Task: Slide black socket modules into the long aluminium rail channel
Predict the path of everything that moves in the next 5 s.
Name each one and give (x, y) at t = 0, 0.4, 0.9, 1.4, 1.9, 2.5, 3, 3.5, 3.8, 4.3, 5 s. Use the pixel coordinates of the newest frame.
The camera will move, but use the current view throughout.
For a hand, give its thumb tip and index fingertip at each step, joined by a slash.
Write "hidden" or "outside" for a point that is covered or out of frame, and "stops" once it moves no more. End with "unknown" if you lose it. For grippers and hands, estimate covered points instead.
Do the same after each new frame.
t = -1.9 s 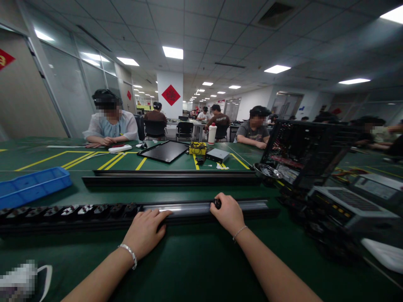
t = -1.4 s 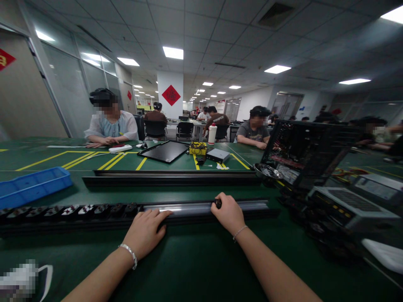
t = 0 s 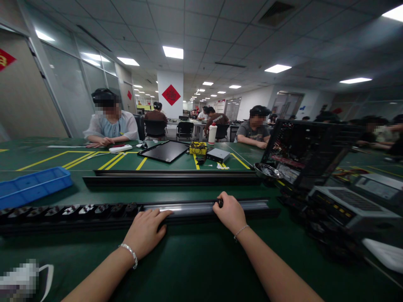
black socket module: (220, 203) (223, 202) (223, 202) (225, 202) (225, 202) (226, 202) (226, 202) stops
left hand: (164, 224)/(171, 212) (164, 224)/(172, 212) (164, 224)/(171, 213) (164, 224)/(172, 212) (164, 224)/(172, 212) (164, 224)/(172, 212) (162, 226)/(171, 210) (166, 223)/(169, 204) stops
right hand: (218, 203)/(219, 202) (218, 204)/(221, 200) (219, 204)/(221, 200) (221, 204)/(223, 198) (221, 203)/(224, 199) (222, 203)/(224, 196) (224, 203)/(225, 196) (223, 203)/(226, 197) (224, 203)/(226, 196) stops

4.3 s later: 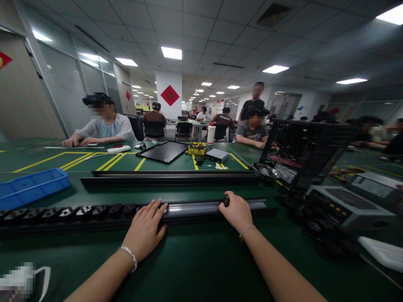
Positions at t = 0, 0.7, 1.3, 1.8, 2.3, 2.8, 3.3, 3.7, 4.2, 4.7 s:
black socket module: (227, 201) (228, 202) (229, 201) (230, 201) (231, 201) (232, 201) (234, 201) stops
right hand: (224, 203)/(225, 196) (225, 203)/(225, 194) (227, 203)/(226, 194) (227, 202)/(229, 194) (228, 202)/(229, 194) (229, 202)/(230, 195) (229, 202)/(234, 196) stops

